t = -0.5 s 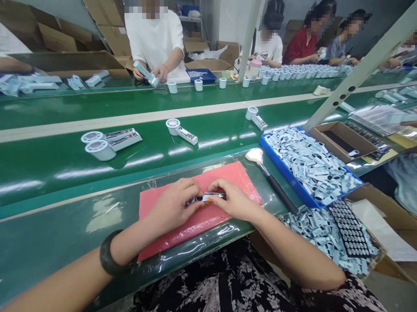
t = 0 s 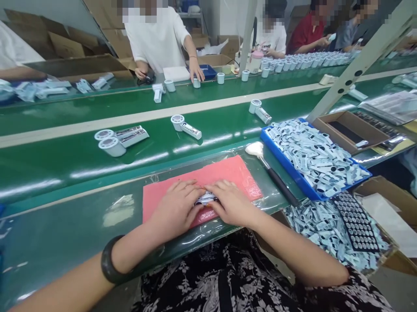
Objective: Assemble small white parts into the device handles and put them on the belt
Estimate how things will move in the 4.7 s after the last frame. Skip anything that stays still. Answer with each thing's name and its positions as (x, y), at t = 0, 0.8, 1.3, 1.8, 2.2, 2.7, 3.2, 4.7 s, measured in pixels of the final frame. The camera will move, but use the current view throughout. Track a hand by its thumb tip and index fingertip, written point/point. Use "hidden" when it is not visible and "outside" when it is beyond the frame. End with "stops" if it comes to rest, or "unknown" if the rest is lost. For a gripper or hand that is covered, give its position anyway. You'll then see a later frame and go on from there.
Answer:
white magnifier device: (201, 199) (235, 102) (233, 111) stops
white magnifier device: (124, 142) (124, 142) (140, 118) (149, 138) (188, 189) (193, 183) (209, 191) (141, 127)
white magnifier device: (117, 133) (117, 133) (117, 133) (117, 133) (117, 133) (117, 133) (117, 133) (164, 120)
small white insert with black oval: hidden hidden (254, 167) (228, 185) (210, 180) (206, 186) (212, 193) hidden
left hand: (204, 201)/(208, 193) (222, 108)/(224, 114) (154, 133)/(146, 128) (157, 147)/(160, 143) (199, 190)/(203, 185) (200, 185)/(202, 187) (203, 203)/(206, 194) (168, 117)/(162, 109)
right hand: (208, 201)/(204, 189) (289, 159)/(297, 159) (254, 167)/(253, 169) (232, 186)/(230, 185) (216, 183)/(217, 183) (207, 185)/(210, 188) (207, 199)/(203, 187) (279, 127)/(277, 129)

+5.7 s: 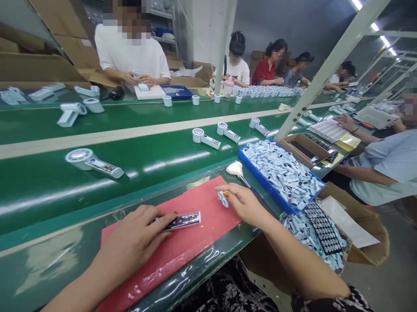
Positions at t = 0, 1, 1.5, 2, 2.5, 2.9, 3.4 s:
white magnifier device: (176, 222) (156, 231) (173, 234) (166, 234) (161, 228) (167, 236) (178, 233)
small white insert with black oval: (223, 198) (171, 223) (179, 230) (174, 228) (169, 221) (175, 231) (185, 228)
left hand: (166, 229)/(176, 218) (162, 230)/(169, 224) (171, 244)/(176, 230) (167, 236)/(172, 227) (171, 233)/(169, 225) (171, 240)/(173, 234) (171, 246)/(174, 233)
right hand: (221, 193)/(211, 191) (171, 226)/(175, 222) (179, 238)/(173, 223) (179, 227)/(174, 222) (177, 222)/(174, 225) (183, 228)/(176, 224) (181, 237)/(175, 220)

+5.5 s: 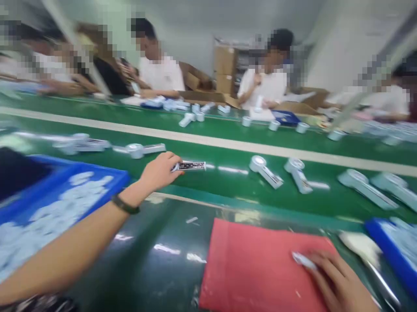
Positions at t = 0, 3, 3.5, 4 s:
white magnifier device: (184, 166) (277, 173) stops
white magnifier device: (145, 150) hidden (253, 233) (281, 278)
small white insert with black oval: hidden (366, 271) (320, 272) (276, 263)
right hand: (311, 272)/(304, 264) (360, 272)/(354, 265) (330, 283)/(323, 275) (283, 272)/(281, 264)

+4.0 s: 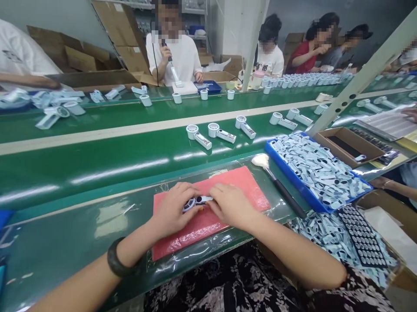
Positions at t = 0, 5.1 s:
white magnifier device: (194, 204) (208, 131)
right hand: (208, 202)/(208, 198) (204, 213)/(202, 201)

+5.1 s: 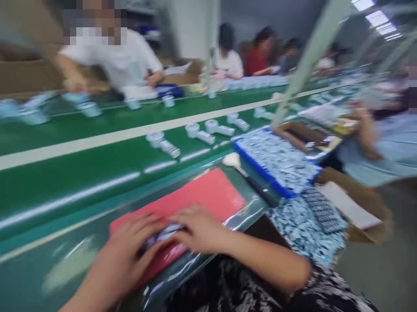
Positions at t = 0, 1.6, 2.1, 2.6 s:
white magnifier device: (160, 236) (129, 149) (139, 149) (139, 149)
small white insert with black oval: hidden hidden (206, 171) (204, 198)

